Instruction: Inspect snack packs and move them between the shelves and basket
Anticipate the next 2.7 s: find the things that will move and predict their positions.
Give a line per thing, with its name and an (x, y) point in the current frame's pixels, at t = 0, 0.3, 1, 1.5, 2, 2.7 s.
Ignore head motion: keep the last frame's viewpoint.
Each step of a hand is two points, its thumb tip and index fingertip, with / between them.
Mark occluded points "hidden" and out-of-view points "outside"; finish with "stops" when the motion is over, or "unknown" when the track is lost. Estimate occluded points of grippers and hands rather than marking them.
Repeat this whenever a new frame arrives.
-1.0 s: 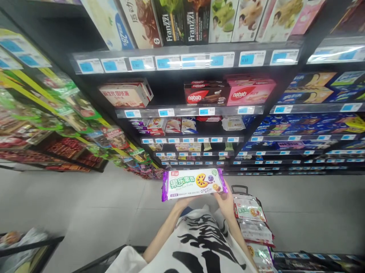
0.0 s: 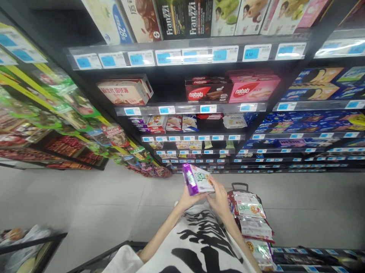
white and purple fruit cookie pack: (198, 180) (221, 175) (210, 186) (200, 178) (205, 181) (204, 180)
left hand: (206, 194)/(204, 181) (210, 191)/(210, 174) (207, 183)/(205, 171) (194, 178)/(195, 170) (201, 184)/(199, 175) (200, 186)/(197, 178)
right hand: (207, 193)/(208, 178) (208, 191)/(211, 184) (212, 197)/(210, 185) (223, 181)/(221, 176) (228, 181)/(225, 178) (228, 180)/(225, 178)

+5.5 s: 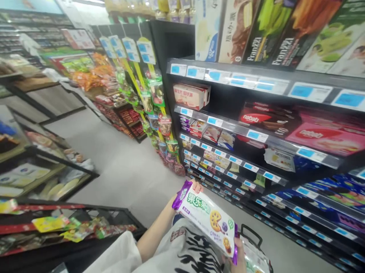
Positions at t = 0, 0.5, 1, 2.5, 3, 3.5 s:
white and purple fruit cookie pack: (206, 218) (198, 203) (203, 169) (185, 120) (183, 121) (181, 118)
left hand: (186, 195)/(190, 186) (186, 177)/(185, 181) unknown

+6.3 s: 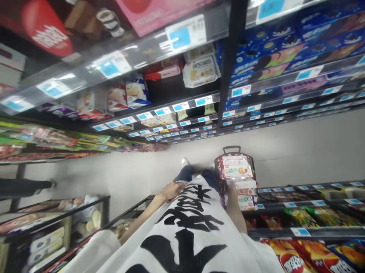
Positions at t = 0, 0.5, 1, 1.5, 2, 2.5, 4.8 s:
white and red fruit cookie pack: hidden hidden (151, 157) (103, 187) (94, 183) (91, 193) (110, 206)
left hand: (181, 187)/(184, 187) (165, 187)/(169, 184) (133, 187)/(138, 176) (93, 193)/(112, 176) (71, 205)/(94, 175) (67, 215)/(78, 195) (100, 215)/(112, 199)

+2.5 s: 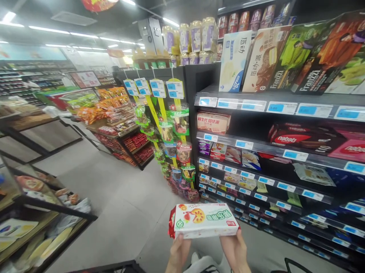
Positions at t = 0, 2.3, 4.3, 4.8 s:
white and red fruit cookie pack: (204, 220) (224, 254) (282, 232) (294, 240)
left hand: (179, 230)/(182, 211) (218, 259)/(218, 244) (277, 231)/(269, 212) (284, 233)/(272, 222)

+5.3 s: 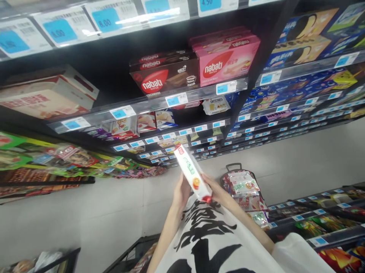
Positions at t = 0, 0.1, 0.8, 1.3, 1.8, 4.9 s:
white and red fruit cookie pack: (193, 174) (194, 171) (166, 155) (114, 133) (114, 131) hidden
left hand: (183, 173)/(190, 168) (186, 179)/(192, 172) (164, 171)/(163, 165) (109, 137)/(112, 134) (117, 133)/(113, 133) unknown
right hand: (203, 174)/(197, 174) (202, 174)/(198, 170) (199, 180)/(198, 174) (195, 174)/(196, 173) (183, 174)/(186, 173) (252, 199)/(250, 202)

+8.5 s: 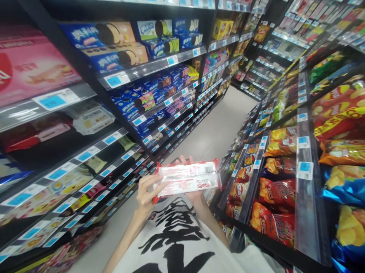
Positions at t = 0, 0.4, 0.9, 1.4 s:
left hand: (162, 188)/(168, 183) (164, 186)/(168, 181) (162, 190)/(164, 183) (160, 187)/(160, 185)
right hand: (200, 167)/(188, 161) (209, 166)/(193, 156) (203, 166)/(192, 156) (198, 168)/(191, 160)

